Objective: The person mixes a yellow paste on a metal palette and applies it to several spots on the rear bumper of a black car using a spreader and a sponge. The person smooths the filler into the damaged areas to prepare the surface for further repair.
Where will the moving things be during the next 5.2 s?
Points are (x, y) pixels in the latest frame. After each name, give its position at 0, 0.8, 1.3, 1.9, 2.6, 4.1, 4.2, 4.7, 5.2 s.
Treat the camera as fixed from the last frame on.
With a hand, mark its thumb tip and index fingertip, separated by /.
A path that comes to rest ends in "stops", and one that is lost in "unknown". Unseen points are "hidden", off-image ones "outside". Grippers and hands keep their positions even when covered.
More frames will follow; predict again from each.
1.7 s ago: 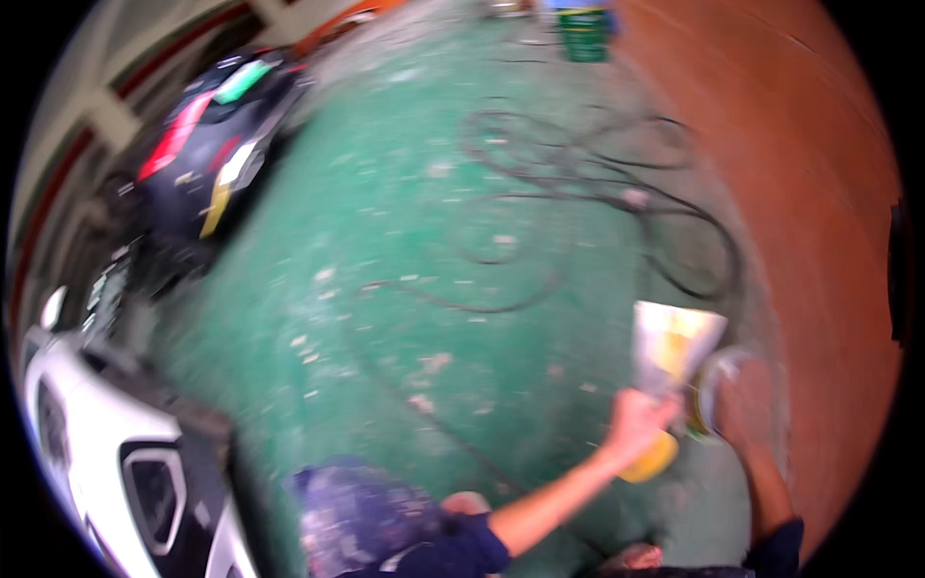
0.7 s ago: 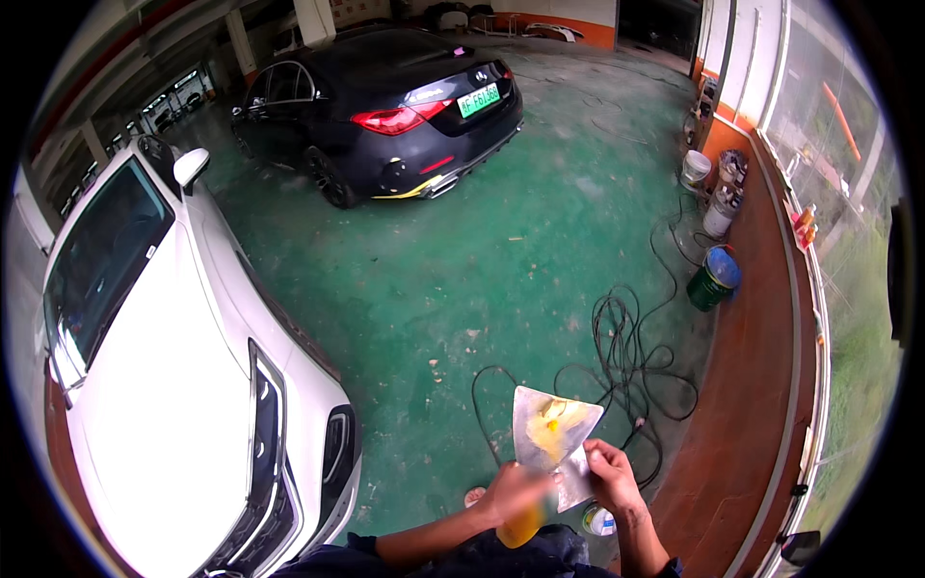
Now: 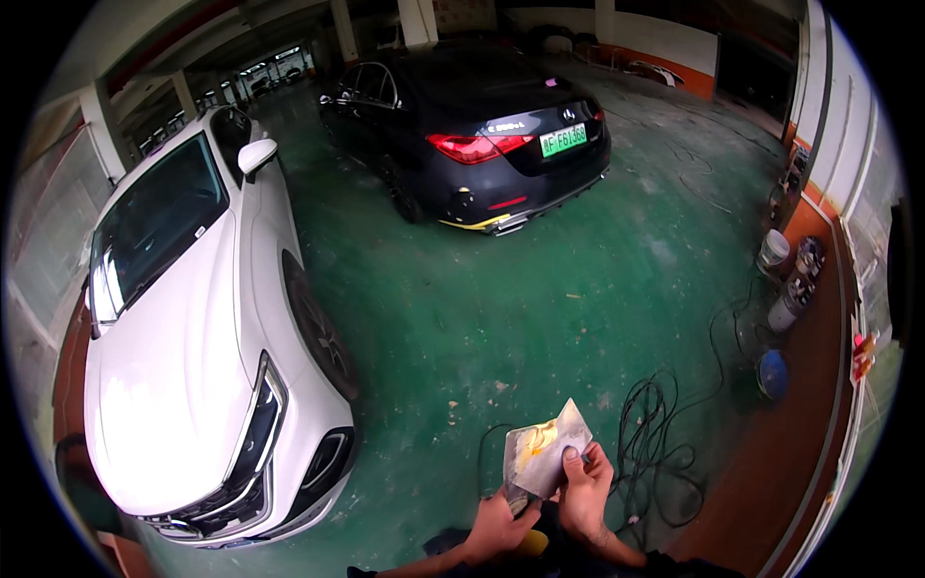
putty knife with yellow handle: (526, 455) (532, 371) (529, 335) (601, 282) (661, 275) (684, 194) (683, 199) (668, 193) (665, 174)
rectangular metal spreader: (555, 451) (608, 296) (578, 283) (638, 265) (690, 246) (697, 190) (699, 188) (694, 168) (684, 160)
left hand: (543, 506)/(536, 481) (533, 407)/(554, 426) (539, 362)/(549, 379) (620, 315)/(617, 312) (675, 297)/(685, 313) (708, 209)/(706, 217) (704, 214)/(702, 221) (688, 216)/(681, 217) (681, 189)/(678, 189)
right hand: (572, 450)/(570, 451) (631, 305)/(626, 291) (593, 294)/(588, 283) (650, 295)/(644, 275) (699, 260)/(691, 256) (701, 193)/(698, 190) (706, 194)/(703, 194) (703, 179)/(700, 169) (700, 171)/(696, 161)

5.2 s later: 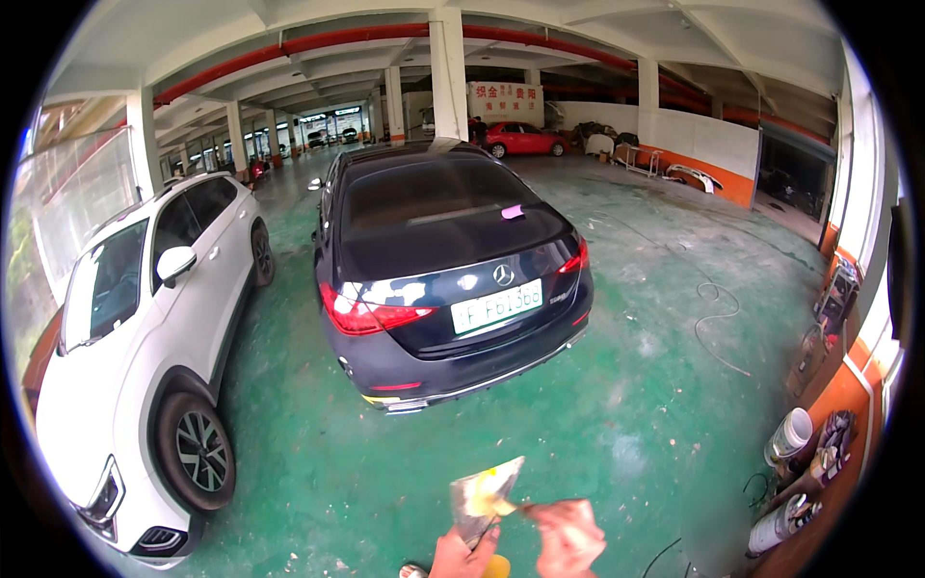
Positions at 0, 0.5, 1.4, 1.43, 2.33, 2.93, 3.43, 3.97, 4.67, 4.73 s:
putty knife with yellow handle: (481, 501) (494, 524) (486, 521) (485, 523) (489, 521) (479, 506) (480, 510) (487, 527) (478, 508) (481, 514)
rectangular metal spreader: (515, 509) (548, 502) (544, 480) (540, 489) (552, 478) (505, 512) (500, 523) (545, 484) (494, 521) (489, 533)
left hand: (492, 546)/(495, 537) (501, 569)/(512, 575) (501, 564)/(509, 571) (500, 564)/(509, 571) (498, 560)/(509, 557) (500, 543)/(501, 535) (487, 562)/(489, 548) (505, 565)/(512, 568) (498, 544)/(491, 532) (492, 543)/(488, 534)
right hand: (546, 538)/(541, 521) (545, 506)/(537, 501) (553, 497)/(544, 487) (549, 500)/(540, 493) (569, 490)/(554, 490) (526, 526)/(507, 514) (537, 528)/(525, 519) (563, 501)/(554, 491) (517, 535)/(500, 527) (523, 532)/(510, 526)

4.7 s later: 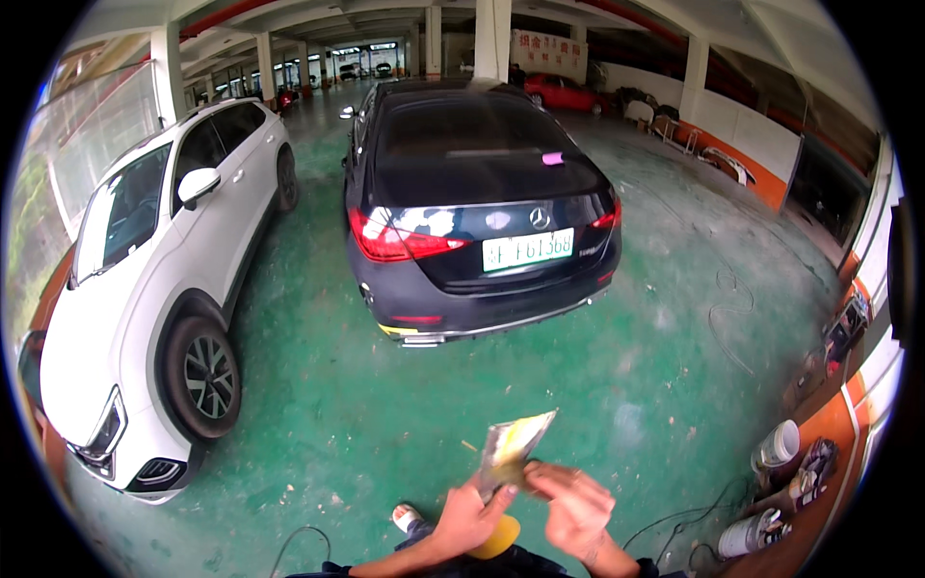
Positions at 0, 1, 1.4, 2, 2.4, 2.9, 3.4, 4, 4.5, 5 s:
putty knife with yellow handle: (506, 455) (492, 446) (494, 449) (501, 477) (500, 463) (470, 456) (520, 472) (521, 440) (506, 461) (515, 460)
rectangular metal spreader: (523, 475) (522, 458) (521, 464) (563, 452) (553, 447) (593, 420) (580, 453) (551, 451) (604, 422) (592, 438)
left hand: (514, 488)/(509, 477) (516, 493)/(515, 483) (502, 504)/(507, 493) (508, 525)/(514, 530) (523, 513)/(525, 500) (501, 504)/(507, 510) (524, 540)/(523, 561) (524, 506)/(530, 496) (516, 500)/(519, 502) (525, 506)/(532, 518)
right hand: (557, 478)/(546, 470) (542, 477)/(526, 465) (543, 478)/(529, 461) (566, 458)/(560, 453) (569, 465)/(559, 453) (613, 439)/(605, 418) (586, 478)/(575, 474) (564, 485)/(558, 466) (613, 454)/(605, 440) (599, 446)/(589, 438)

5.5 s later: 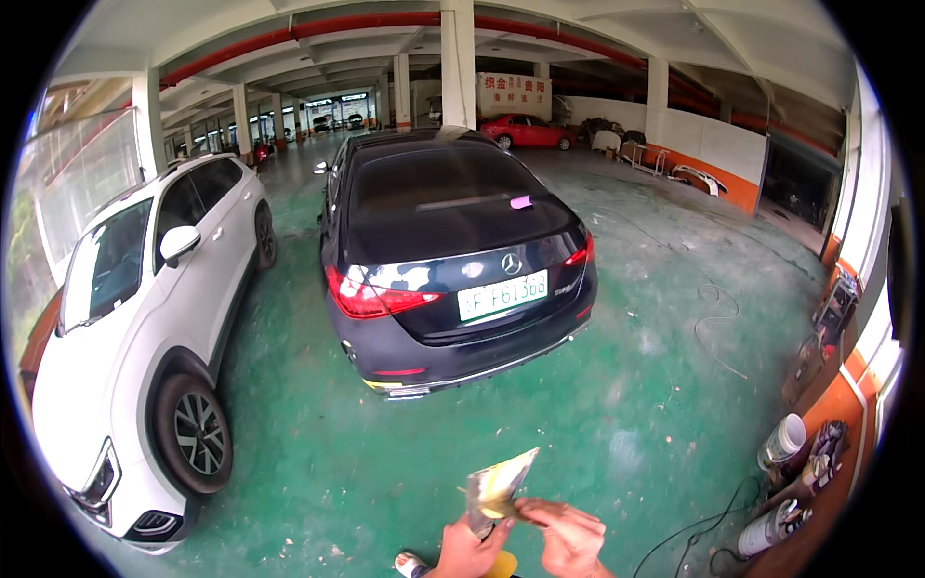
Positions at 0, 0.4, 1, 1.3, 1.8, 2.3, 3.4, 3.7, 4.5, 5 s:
putty knife with yellow handle: (493, 491) (502, 523) (472, 482) (502, 524) (489, 498) (495, 516) (481, 502) (481, 498) (501, 513) (495, 498)
rectangular metal spreader: (509, 509) (551, 494) (518, 491) (555, 499) (508, 513) (554, 487) (546, 480) (511, 505) (550, 480) (539, 496)
left hand: (504, 542)/(500, 530) (516, 561)/(525, 575) (496, 534)/(496, 529) (519, 572)/(522, 576) (492, 548)/(492, 539) (517, 572)/outside (506, 535)/(507, 542) (500, 540)/(502, 530) (510, 546)/(520, 557) (508, 531)/(503, 524)
right hand: (549, 531)/(537, 518) (559, 498)/(548, 496) (555, 510)/(545, 500) (564, 508)/(555, 499) (538, 522)/(524, 513) (565, 496)/(559, 491) (564, 498)/(556, 490) (536, 525)/(517, 517) (568, 494)/(554, 488) (553, 518)/(540, 505)

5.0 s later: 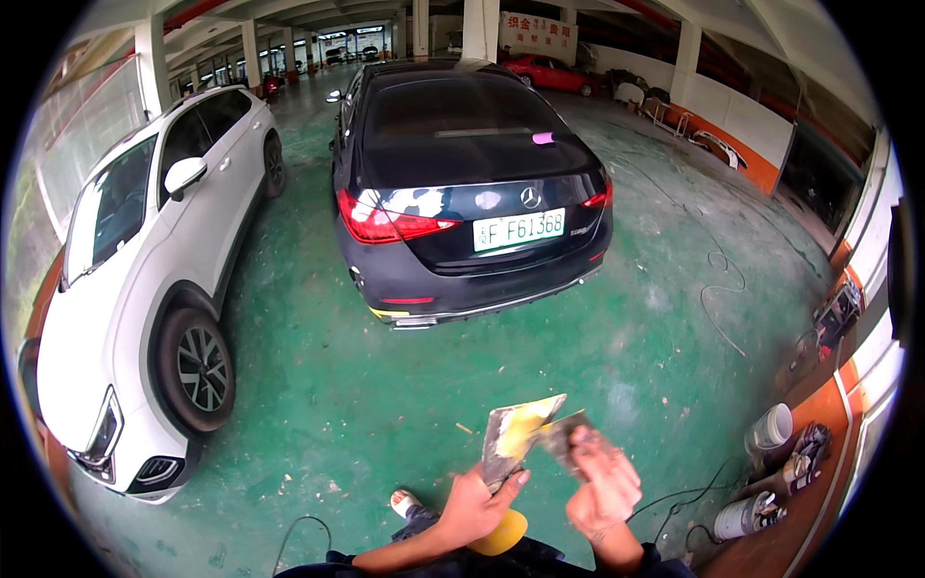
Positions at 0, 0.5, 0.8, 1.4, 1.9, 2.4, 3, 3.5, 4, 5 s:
putty knife with yellow handle: (512, 439) (506, 459) (503, 452) (552, 491) (512, 457) (509, 482) (503, 469) (506, 451) (512, 468) (481, 447)
rectangular metal spreader: (564, 441) (608, 412) (580, 429) (555, 439) (565, 446) (592, 448) (577, 437) (539, 438) (559, 447) (567, 416)
left hand: (523, 476)/(518, 468) (515, 495)/(523, 502) (507, 494)/(522, 508) (533, 514)/(525, 541) (528, 495)/(532, 484) (512, 523)/(513, 509) (502, 504)/(510, 510) (507, 487)/(499, 475) (505, 500)/(519, 512) (488, 480)/(489, 479)
right hand: (575, 466)/(565, 451) (627, 439)/(615, 426) (604, 425)/(592, 429) (556, 441)/(541, 445) (591, 447)/(582, 442) (611, 456)/(609, 441) (582, 458)/(575, 445) (563, 463)/(552, 448) (567, 455)/(557, 450) (569, 439)/(562, 425)

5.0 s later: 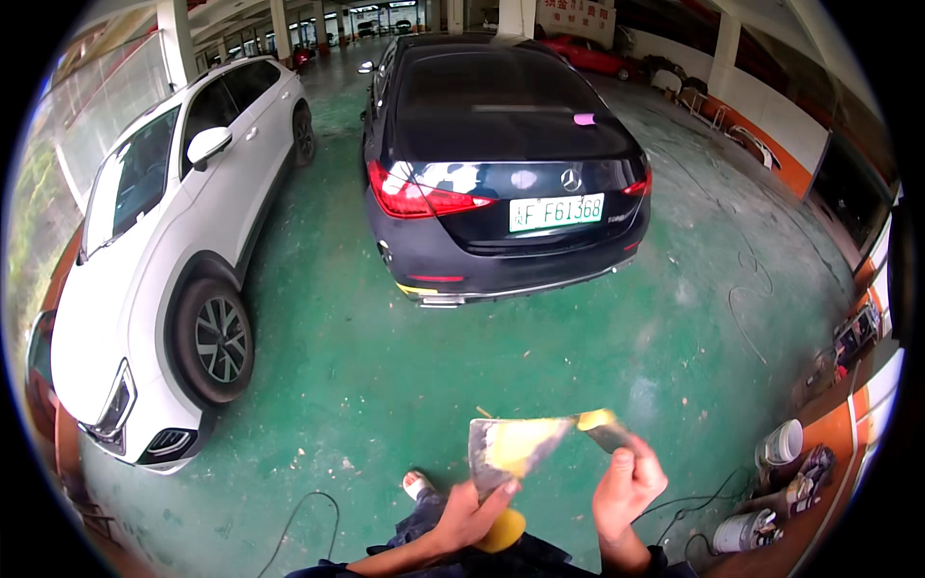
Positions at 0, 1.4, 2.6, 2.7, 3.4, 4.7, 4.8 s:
putty knife with yellow handle: (509, 452) (280, 307) (290, 198) (291, 198) (329, 241) (342, 217) (341, 217)
rectangular metal spreader: (606, 432) (307, 274) (309, 189) (309, 191) (341, 247) (352, 230) (351, 229)
left hand: (513, 488)/(513, 486) (281, 322)/(287, 330) (278, 206)/(290, 205) (279, 207)/(290, 205) (333, 250)/(330, 253) (340, 231)/(332, 237) (340, 230)/(332, 236)
right hand: (605, 457)/(599, 441) (306, 282)/(308, 277) (309, 191)/(314, 189) (307, 193)/(312, 191) (340, 253)/(342, 253) (374, 239)/(372, 227) (375, 241)/(372, 229)

